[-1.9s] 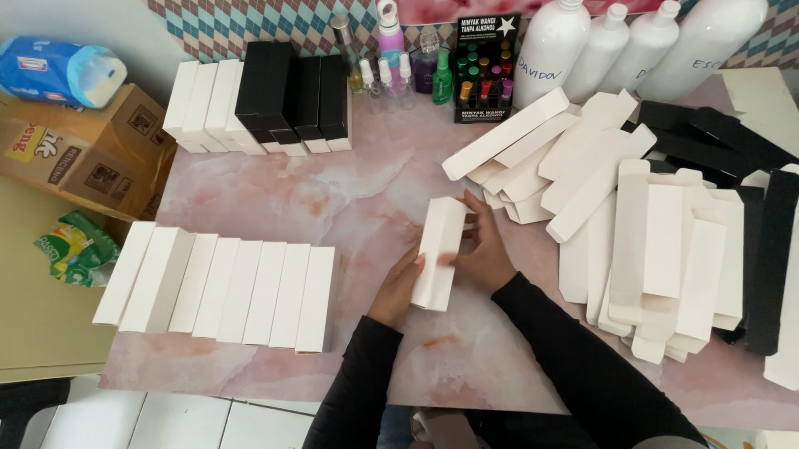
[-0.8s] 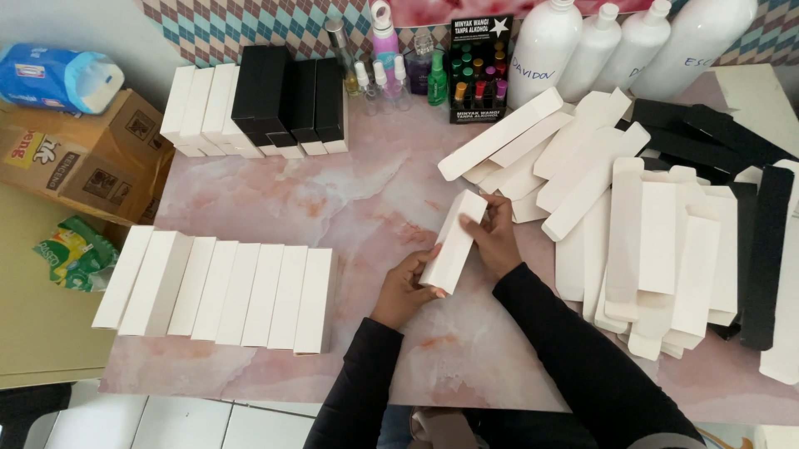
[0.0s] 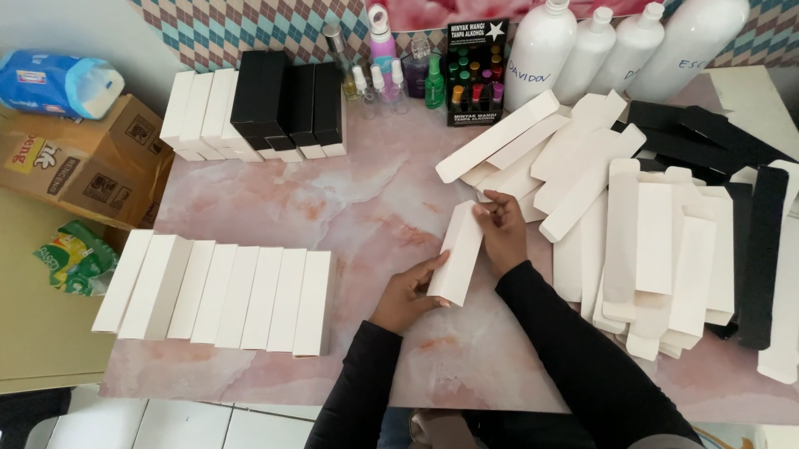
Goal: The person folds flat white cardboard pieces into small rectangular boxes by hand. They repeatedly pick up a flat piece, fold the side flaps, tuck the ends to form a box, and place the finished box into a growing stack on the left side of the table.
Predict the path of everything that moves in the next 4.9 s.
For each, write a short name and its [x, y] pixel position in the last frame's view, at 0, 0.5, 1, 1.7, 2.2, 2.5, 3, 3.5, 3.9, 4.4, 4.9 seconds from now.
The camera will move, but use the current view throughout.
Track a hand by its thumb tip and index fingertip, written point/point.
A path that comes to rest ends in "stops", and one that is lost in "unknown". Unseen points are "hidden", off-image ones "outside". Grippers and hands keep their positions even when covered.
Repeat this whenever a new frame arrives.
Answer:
white folded cardboard box: [458, 253] [448, 240] [460, 252] [452, 247] [457, 254] [454, 253] [451, 252] [438, 258] [317, 276] [178, 293] [170, 286]
left hand: [446, 304]/[443, 255] [426, 272]/[431, 246] [462, 308]/[454, 253] [456, 299]/[436, 250] [463, 310]/[463, 267] [464, 308]/[460, 265] [463, 315]/[462, 280] [425, 316]/[421, 293] [284, 346]/[255, 337] [184, 361]/[112, 365] [180, 345]/[114, 349]
right hand: [477, 207]/[487, 193] [449, 243]/[479, 186] [457, 218]/[475, 196] [444, 238]/[462, 196] [474, 205]/[472, 204] [469, 207]/[465, 204] [466, 211]/[465, 207] [462, 221]/[465, 217] [352, 234]/[352, 226] [208, 255]/[201, 240] [196, 258]/[191, 234]

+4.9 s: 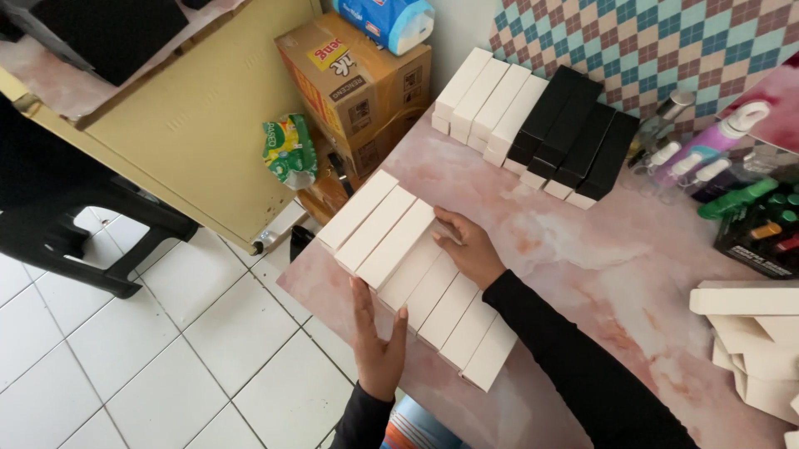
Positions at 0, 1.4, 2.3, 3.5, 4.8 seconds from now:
flat white cardboard box blank: outside outside outside [633, 412] [632, 414]
left hand: [403, 313]/[355, 282] outside outside [670, 429]/[680, 396] [669, 433]/[686, 399]
right hand: [435, 236]/[436, 210] outside outside outside/[684, 440] outside

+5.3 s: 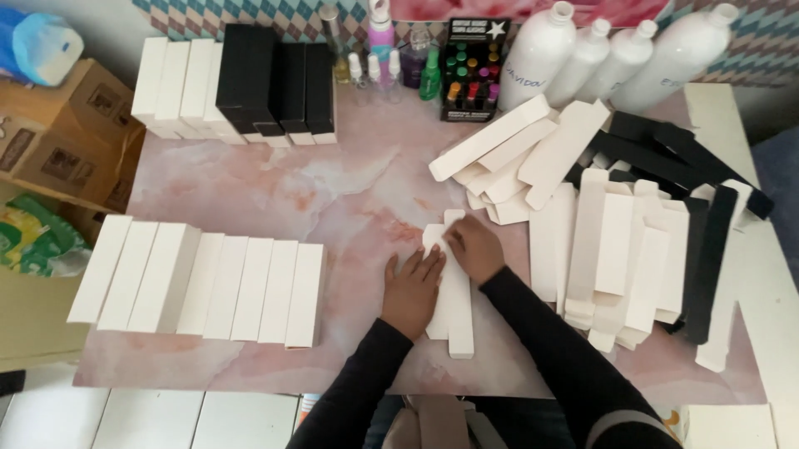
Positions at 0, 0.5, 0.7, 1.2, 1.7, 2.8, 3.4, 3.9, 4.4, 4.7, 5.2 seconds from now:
left hand: [439, 279]/[442, 255] [441, 273]/[432, 245] [439, 273]/[432, 244] [439, 276]/[433, 246] [424, 281]/[418, 250] [453, 294]/[449, 262] [451, 292]/[449, 261] [451, 292]/[448, 261] [451, 296]/[447, 263] [443, 287]/[435, 256] [439, 286]/[437, 255]
right hand: [445, 236]/[450, 235] [448, 259]/[453, 262] [449, 287]/[455, 291] [448, 333]/[449, 331] [435, 299]/[455, 257] [465, 271]/[467, 265] [468, 263]/[475, 266] [474, 346]/[479, 346] [450, 247]/[455, 247] [445, 241]/[451, 243] [450, 306]/[455, 310]

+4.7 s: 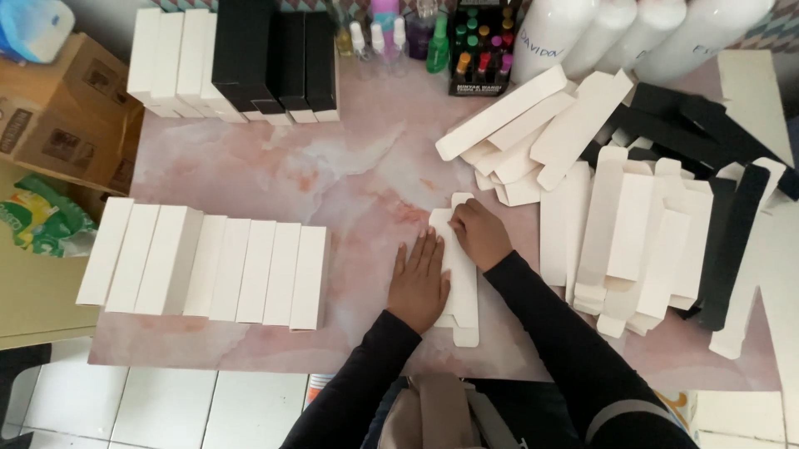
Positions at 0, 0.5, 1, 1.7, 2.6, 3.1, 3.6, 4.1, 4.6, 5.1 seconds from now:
left hand: [449, 271]/[441, 239] [445, 269]/[443, 238] [446, 273]/[436, 240] [475, 287]/[474, 256] [478, 285]/[473, 254] [476, 286]/[464, 251] [461, 278]/[461, 248] [460, 277]/[460, 248] [457, 275]/[453, 243] [444, 268]/[432, 231]
right hand: [452, 223]/[458, 225] [456, 290]/[461, 293] [463, 308]/[468, 297] [489, 288]/[492, 272] [493, 298]/[500, 300] [489, 280]/[497, 281] [467, 237]/[473, 238] [471, 320]/[478, 322] [495, 289]/[502, 273] [454, 282]/[457, 258]

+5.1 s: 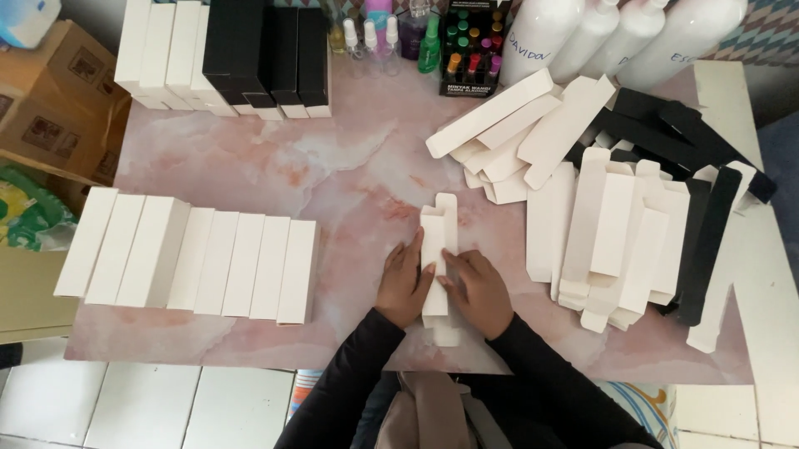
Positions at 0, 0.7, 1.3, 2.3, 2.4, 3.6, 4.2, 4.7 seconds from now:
left hand: [432, 263]/[420, 225] [447, 273]/[441, 241] [448, 271]/[441, 240] [441, 267]/[438, 240] [434, 266]/[437, 239] [448, 274]/[441, 241] stops
right hand: [441, 276]/[445, 253] [459, 233]/[460, 228] [461, 267]/[466, 268] [438, 220]/[444, 221] [438, 222]/[444, 223] [463, 216]/[469, 216] [471, 289]/[475, 293] [463, 220]/[467, 218]

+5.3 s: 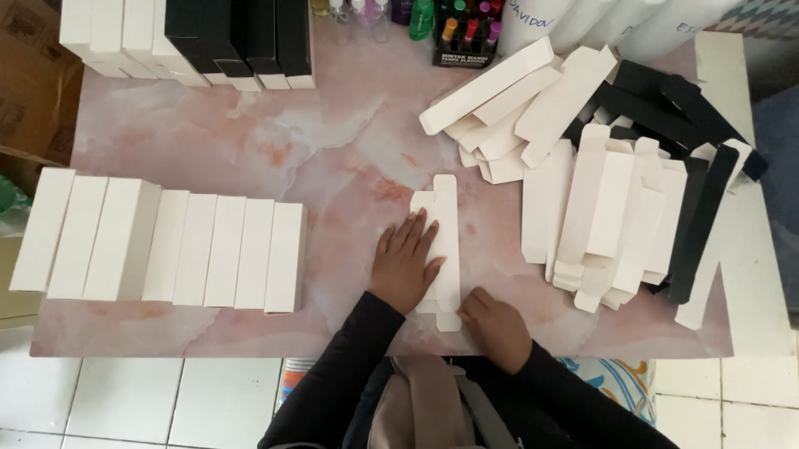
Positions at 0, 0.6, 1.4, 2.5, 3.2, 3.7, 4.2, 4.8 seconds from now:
flat white cardboard box blank: [436, 252] [440, 253] [454, 254] [455, 254] [453, 253] stops
left hand: [444, 257]/[436, 223] [434, 257]/[422, 220] [459, 269]/[443, 233] [458, 270]/[456, 236] [458, 268]/[456, 235] [458, 270]/[456, 236] [457, 269]/[455, 236] [452, 269]/[428, 224]
right hand: [461, 313]/[468, 314] [454, 266]/[460, 235] [457, 216]/[462, 212] [478, 227]/[483, 226] [484, 277]/[488, 279] [473, 208]/[480, 212] [478, 307]/[486, 309] [457, 263]/[467, 228]

